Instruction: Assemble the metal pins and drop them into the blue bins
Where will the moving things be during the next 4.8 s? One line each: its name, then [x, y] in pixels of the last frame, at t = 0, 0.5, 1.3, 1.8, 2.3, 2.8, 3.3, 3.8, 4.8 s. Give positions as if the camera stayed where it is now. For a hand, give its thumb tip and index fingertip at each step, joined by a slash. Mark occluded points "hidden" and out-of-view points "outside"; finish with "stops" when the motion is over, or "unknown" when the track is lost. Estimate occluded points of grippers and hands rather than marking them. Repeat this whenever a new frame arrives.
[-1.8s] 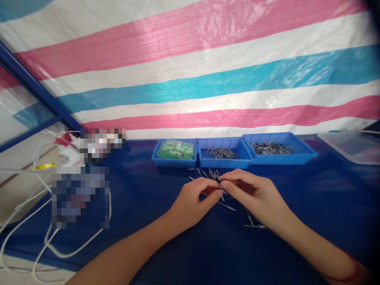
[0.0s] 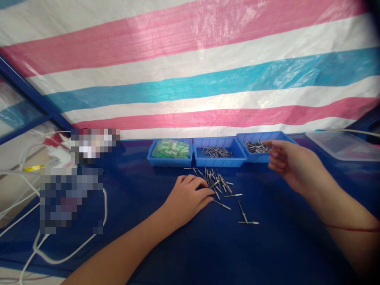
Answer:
metal pin: hidden hidden [212, 186] [211, 181] [211, 183] [216, 181] [280, 133] hidden hidden
metal pin: [222, 205] [222, 205] [222, 205] [222, 205] [222, 205] [222, 205] [222, 205] [222, 205] [209, 184]
left hand: [213, 200]/[215, 195] [221, 208]/[220, 199] [211, 189]/[212, 190] [208, 184]/[210, 179] [206, 180]/[208, 180] [210, 185]/[212, 185] [209, 198]/[210, 190] [209, 188]/[208, 187] [208, 182]/[205, 177]
right hand: [270, 141]/[265, 145] [233, 165]/[229, 170] [216, 191]/[213, 191] [214, 185]/[209, 185] [213, 186]/[210, 189] [221, 182]/[222, 185] [282, 138]/[278, 135] [244, 160]/[242, 155] [212, 188]/[209, 192]

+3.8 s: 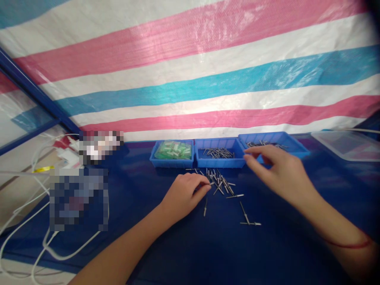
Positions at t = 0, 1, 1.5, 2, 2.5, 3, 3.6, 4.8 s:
metal pin: [206, 206] [211, 185] [213, 182] [217, 184] [286, 136] hidden hidden hidden
left hand: [210, 189]/[210, 188] [209, 183]/[206, 177] [210, 182]/[209, 182] [213, 186]/[213, 186] [219, 206]/[221, 197] [217, 197]/[217, 194] [207, 182]/[209, 184] [209, 180]/[210, 178]
right hand: [245, 160]/[243, 156] [213, 189]/[210, 193] [214, 188]/[213, 189] [221, 180]/[224, 185] [288, 141]/[289, 135] [281, 143]/[279, 137] [219, 189]/[215, 192] [221, 181]/[218, 178]

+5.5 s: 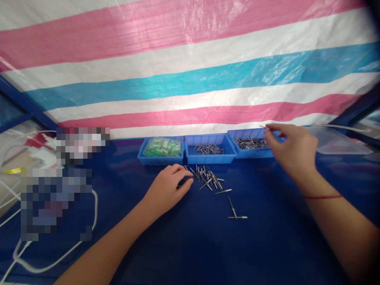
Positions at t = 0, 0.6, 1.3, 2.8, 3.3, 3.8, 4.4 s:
metal pin: hidden [188, 183] [201, 179] [264, 129] hidden hidden hidden
pile of loose metal pins: [208, 178] [208, 178] [208, 178] [208, 178] [208, 178] [208, 178] [198, 179]
metal pin: [238, 217] [238, 217] [238, 217] [238, 217] [238, 217] [234, 203] hidden
left hand: [192, 182]/[194, 179] [188, 184]/[190, 185] [204, 183]/[201, 180] [166, 195]/[169, 181] [173, 185]/[173, 184] [180, 178]/[178, 170] [191, 183]/[190, 182]
right hand: [269, 132]/[264, 126] [252, 143]/[248, 143] [205, 180]/[203, 183] [274, 132]/[266, 132] [263, 151]/[260, 146] [232, 203]/[221, 188] [211, 185]/[208, 188]

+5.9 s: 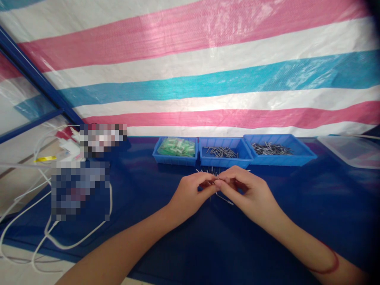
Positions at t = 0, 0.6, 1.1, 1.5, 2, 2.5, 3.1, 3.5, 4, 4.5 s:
metal pin: [214, 180] [218, 179] [237, 153] hidden hidden hidden hidden hidden hidden hidden
metal pin: hidden hidden hidden hidden hidden [217, 190] [218, 180] [218, 179] [215, 176] [294, 136]
left hand: [221, 187]/[220, 185] [218, 184]/[214, 180] [216, 191]/[215, 179] [211, 192]/[213, 185] [217, 202]/[219, 188] [216, 198]/[217, 188] [218, 184]/[221, 187] [220, 183]/[221, 188] [216, 182]/[213, 178] [223, 197]/[224, 192]
right hand: [219, 182]/[217, 183] [224, 180]/[221, 182] [250, 157]/[247, 159] [294, 137]/[298, 144] [235, 184]/[234, 174] [233, 200]/[233, 205] [220, 183]/[218, 186] [220, 178]/[219, 180] [223, 176]/[219, 176] [294, 139]/[295, 137]

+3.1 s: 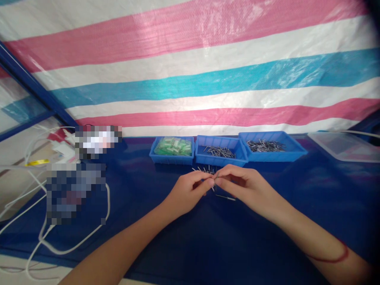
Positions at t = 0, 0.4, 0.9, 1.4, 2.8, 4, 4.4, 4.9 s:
metal pin: [214, 178] [215, 177] [212, 174] [285, 133] hidden hidden hidden hidden
metal pin: hidden hidden hidden hidden [210, 173] [219, 176] [288, 132] hidden
left hand: [215, 182]/[217, 185] [216, 181]/[217, 186] [212, 180]/[210, 176] [219, 194]/[221, 190] [207, 174]/[207, 172] [215, 184]/[216, 184] [209, 203]/[206, 195] [208, 205]/[202, 198]
right hand: [216, 181]/[214, 184] [216, 176]/[215, 178] [219, 174]/[215, 174] [285, 136]/[286, 134] [214, 179]/[211, 183] [224, 174]/[225, 176] [289, 137]/[290, 133] [289, 136]/[293, 132]

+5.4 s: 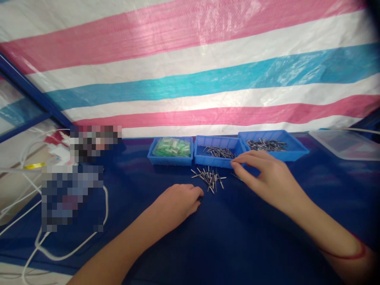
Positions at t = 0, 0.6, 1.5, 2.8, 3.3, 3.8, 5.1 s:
metal pin: [198, 199] [208, 194] [214, 186] [296, 132] hidden hidden hidden
metal pin: [236, 177] [236, 177] [236, 177] [236, 177] [236, 177] [235, 179] [213, 185]
left hand: [199, 202]/[203, 199] [215, 185]/[207, 162] [220, 191]/[220, 189] [211, 189]/[215, 188] [214, 194]/[215, 189] [214, 195]/[213, 190] [225, 195]/[224, 192]
right hand: [235, 166]/[232, 167] [215, 184]/[209, 188] [219, 182]/[215, 184] [259, 150]/[257, 154] [233, 179]/[236, 183] [239, 178]/[242, 185] [216, 186]/[217, 190]

